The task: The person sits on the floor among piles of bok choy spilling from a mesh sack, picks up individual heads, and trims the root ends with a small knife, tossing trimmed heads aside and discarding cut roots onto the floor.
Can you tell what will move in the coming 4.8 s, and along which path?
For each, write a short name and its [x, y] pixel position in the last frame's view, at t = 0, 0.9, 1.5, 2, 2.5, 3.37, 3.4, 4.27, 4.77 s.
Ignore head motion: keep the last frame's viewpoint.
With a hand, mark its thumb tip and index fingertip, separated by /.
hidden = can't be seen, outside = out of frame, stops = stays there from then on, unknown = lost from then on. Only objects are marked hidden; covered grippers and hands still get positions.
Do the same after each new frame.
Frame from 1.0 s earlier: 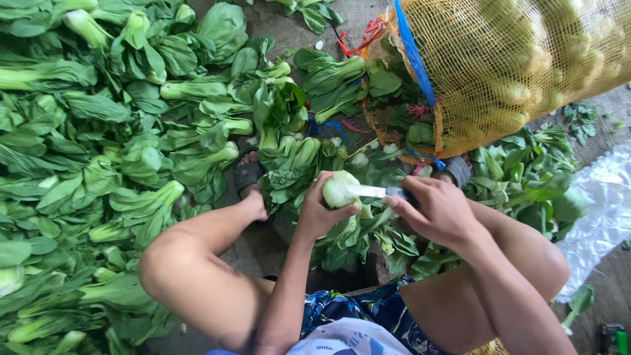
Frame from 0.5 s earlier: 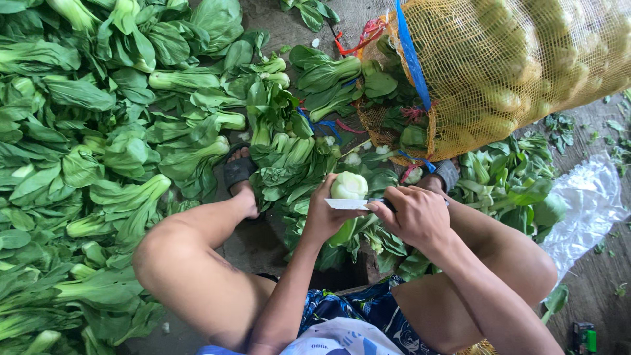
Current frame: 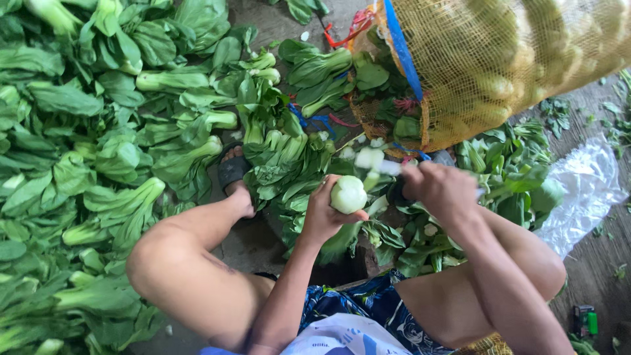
small black-handled knife: [399, 170] [585, 144] [404, 190] [369, 198] [369, 199] [416, 140] [408, 140] [472, 133] [493, 147]
large bok choy head: [348, 195] [484, 189] [410, 206] [420, 208] [415, 210] [400, 186] [395, 187] hidden hidden
bok choy head: hidden [330, 208] [342, 183] [350, 189] [355, 190] [370, 194] [367, 194] hidden hidden
small bok choy head: hidden hidden hidden hidden hidden [305, 219] [305, 219] [305, 219] [330, 221]
left hand: [369, 220]/[348, 186] [346, 218]/[328, 187] [363, 201]/[333, 163] [371, 208]/[347, 173] [373, 209]/[347, 175] [345, 181]/[364, 153] [345, 182]/[366, 154] unknown
right hand: [404, 173]/[426, 184] [584, 172]/[524, 150] [391, 219]/[407, 180] [372, 222]/[385, 185] [369, 224]/[383, 185] [393, 156]/[393, 148] [388, 157]/[389, 149] [445, 146]/[440, 145] [476, 153]/[455, 154]

